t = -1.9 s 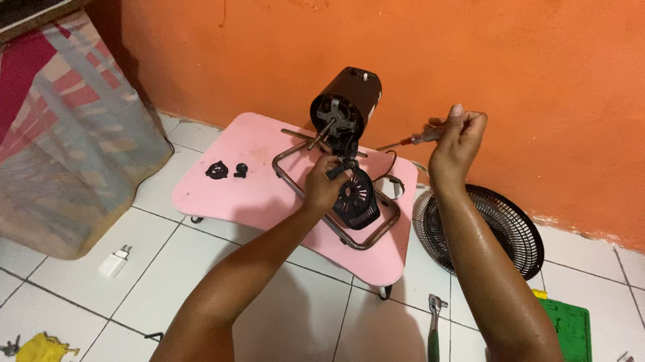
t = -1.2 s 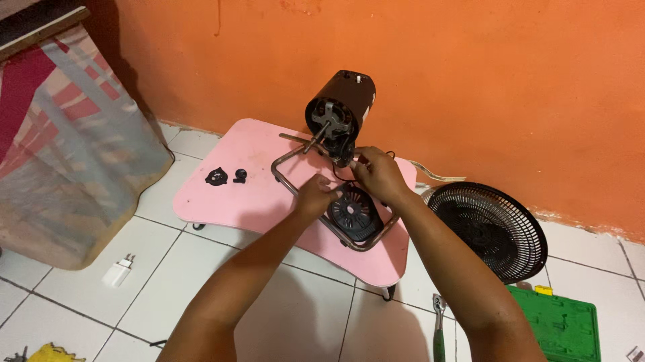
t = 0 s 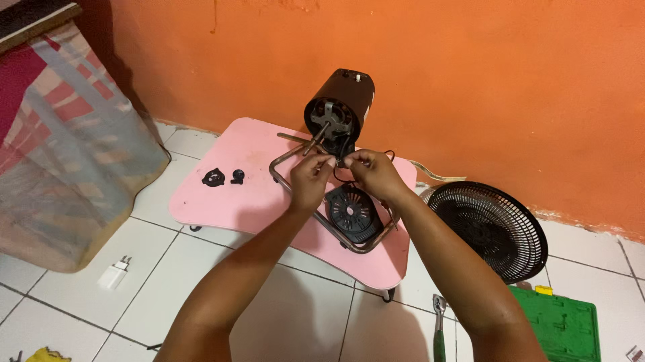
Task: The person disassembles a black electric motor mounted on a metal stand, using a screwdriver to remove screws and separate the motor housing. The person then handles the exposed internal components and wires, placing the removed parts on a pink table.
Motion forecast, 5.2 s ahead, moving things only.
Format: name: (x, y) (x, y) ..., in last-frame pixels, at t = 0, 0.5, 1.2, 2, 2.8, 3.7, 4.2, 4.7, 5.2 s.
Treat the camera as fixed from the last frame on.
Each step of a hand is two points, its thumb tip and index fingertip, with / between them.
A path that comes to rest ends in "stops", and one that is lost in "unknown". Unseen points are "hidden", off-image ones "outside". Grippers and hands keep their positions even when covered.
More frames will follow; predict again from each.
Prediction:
red and clear screwdriver: hidden hidden hidden hidden hidden (337, 207) (332, 210) (443, 227) (476, 259)
black vented motor cover: (352, 212) (352, 212) (352, 212) (352, 212) (352, 212) (352, 212) (352, 212) (356, 207) (391, 203)
left hand: (333, 161)/(333, 158) (335, 163)/(339, 161) (331, 158)/(335, 162) (338, 158)/(340, 166) (337, 159)/(338, 168) (213, 174)/(208, 173) (244, 170)/(239, 159) (339, 197)/(339, 182) (364, 188)/(365, 184)
right hand: (347, 163)/(345, 166) (344, 168)/(345, 169) (341, 168)/(346, 162) (342, 168)/(346, 162) (344, 171)/(346, 159) (280, 206)/(285, 205) (269, 211)/(272, 206) (368, 198)/(377, 193) (409, 203)/(407, 203)

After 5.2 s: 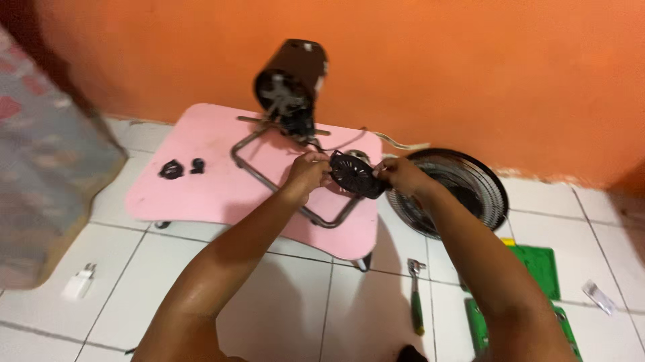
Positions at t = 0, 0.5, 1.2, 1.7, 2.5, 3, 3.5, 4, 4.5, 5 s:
red and clear screwdriver: (444, 220) (470, 239) (443, 118) (341, 118) (345, 121) hidden hidden hidden hidden hidden
black vented motor cover: (356, 175) (450, 193) stops
left hand: (328, 164)/(329, 160) (391, 166)/(390, 155) (366, 145)/(365, 133) (257, 118)/(255, 103) (257, 104)/(259, 89) (269, 124)/(253, 90) (267, 115)/(252, 82) (267, 113)/(252, 82) (268, 107)/(253, 79) (266, 112)/(254, 81)
right hand: (374, 174)/(373, 174) (470, 196)/(469, 198) (430, 106)/(432, 105) (305, 110)/(338, 58) (307, 112)/(333, 56) (305, 122)/(326, 67) (305, 116)/(326, 72) (306, 117)/(323, 70) (307, 117)/(324, 76) (305, 119)/(324, 80)

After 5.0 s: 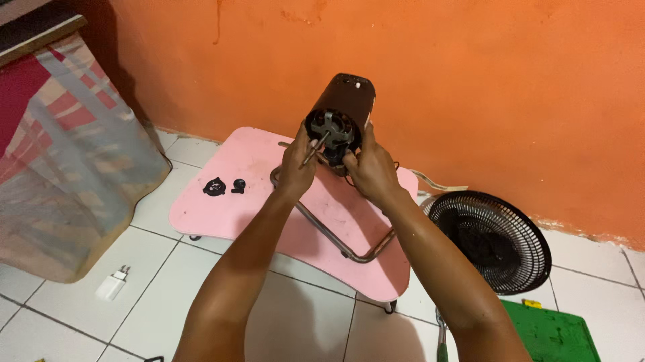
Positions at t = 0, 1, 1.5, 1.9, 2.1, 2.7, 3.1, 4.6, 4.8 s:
red and clear screwdriver: hidden hidden hidden hidden hidden (389, 177) (386, 178) (399, 170) (400, 168)
black cylindrical motor housing: (342, 106) (339, 108) (337, 109) (354, 112) (348, 122) (340, 129) (349, 112) stops
left hand: (314, 144)/(308, 115) (344, 178)/(338, 167) (348, 168)/(342, 157) (352, 177)/(347, 165) (342, 183)/(341, 171) (321, 192)/(315, 181) (341, 133)/(343, 96) (340, 139)/(341, 87) (339, 139)/(342, 87)
right hand: (352, 155)/(374, 120) (361, 199)/(359, 193) (372, 209)/(366, 198) (378, 213)/(368, 203) (383, 191)/(374, 183) (372, 106)/(361, 126) (379, 104)/(368, 127) (370, 104)/(366, 119) (370, 106)/(367, 118)

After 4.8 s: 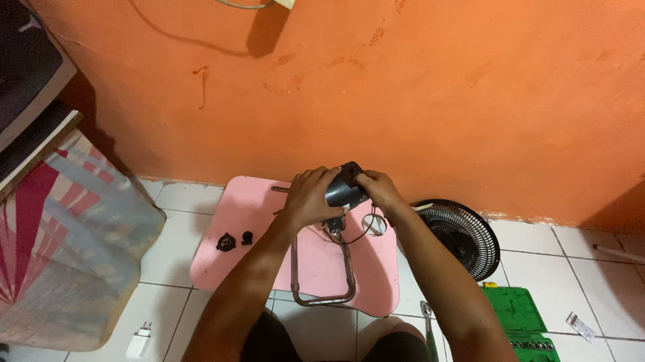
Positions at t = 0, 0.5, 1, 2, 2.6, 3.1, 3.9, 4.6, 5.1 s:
red and clear screwdriver: (388, 227) (388, 224) (388, 221) (387, 216) (411, 219) (430, 218) (497, 286) (484, 296) (460, 220)
black cylindrical motor housing: (344, 186) (344, 188) (346, 187) (343, 187) (378, 178) (423, 163) (462, 235) (471, 258) (471, 258)
left hand: (340, 212)/(336, 169) (340, 214)/(336, 171) (341, 215)/(338, 172) (297, 198)/(297, 199) (297, 193)/(286, 186) (389, 190)/(384, 162) (470, 249)/(474, 248) (467, 247)/(479, 238) (468, 223)/(468, 208)
right hand: (359, 178)/(355, 182) (357, 167)/(354, 183) (355, 166)/(352, 174) (362, 162)/(360, 185) (400, 157)/(390, 180) (462, 164)/(433, 171) (487, 242)/(489, 238) (496, 267)/(501, 262) (494, 210)/(488, 207)

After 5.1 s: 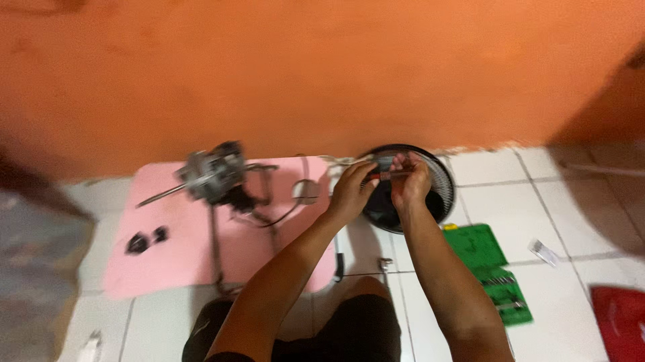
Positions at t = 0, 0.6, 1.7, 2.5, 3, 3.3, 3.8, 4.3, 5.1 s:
red and clear screwdriver: (381, 176) (282, 211) (265, 221) (270, 228) (238, 255) (243, 256) (258, 254) (272, 235) (260, 245)
left hand: (375, 182)/(373, 164) (251, 237)/(251, 225) (229, 241)/(224, 228) (239, 248)/(239, 246) (225, 253)/(225, 250) (201, 261)/(196, 251) (215, 270)/(210, 255) (233, 237)/(215, 223) (244, 215)/(238, 200)
right hand: (414, 157)/(409, 155) (309, 182)/(304, 178) (294, 198)/(288, 196) (301, 207)/(291, 206) (247, 264)/(245, 262) (251, 266)/(248, 263) (268, 262)/(263, 249) (277, 248)/(279, 231) (265, 254)/(265, 238)

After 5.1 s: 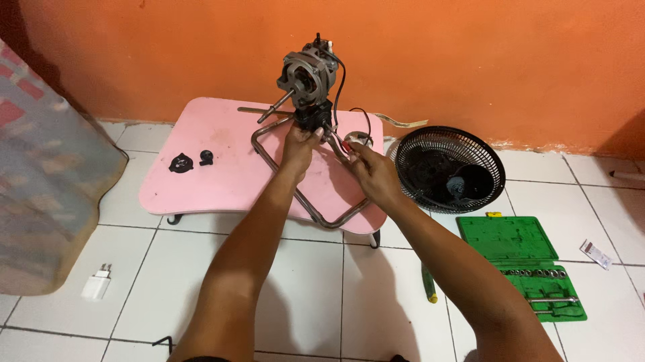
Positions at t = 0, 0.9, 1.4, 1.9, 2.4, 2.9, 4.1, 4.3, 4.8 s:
fan motor on metal stand: (312, 117) (299, 123) stops
left hand: (322, 129)/(318, 114) (311, 136)/(302, 122) (311, 137)/(303, 123) (310, 134)/(306, 124) (311, 134)/(306, 119) (312, 136)/(306, 124) (307, 134)/(301, 123) (295, 127)/(302, 121) (296, 134)/(301, 125)
right hand: (352, 155)/(351, 143) (347, 157)/(344, 141) (348, 153)/(342, 142) (341, 150)/(343, 147) (360, 147)/(352, 158) (365, 143)/(359, 148) (359, 140)/(344, 150) (353, 154)/(353, 141) (356, 155)/(355, 140)

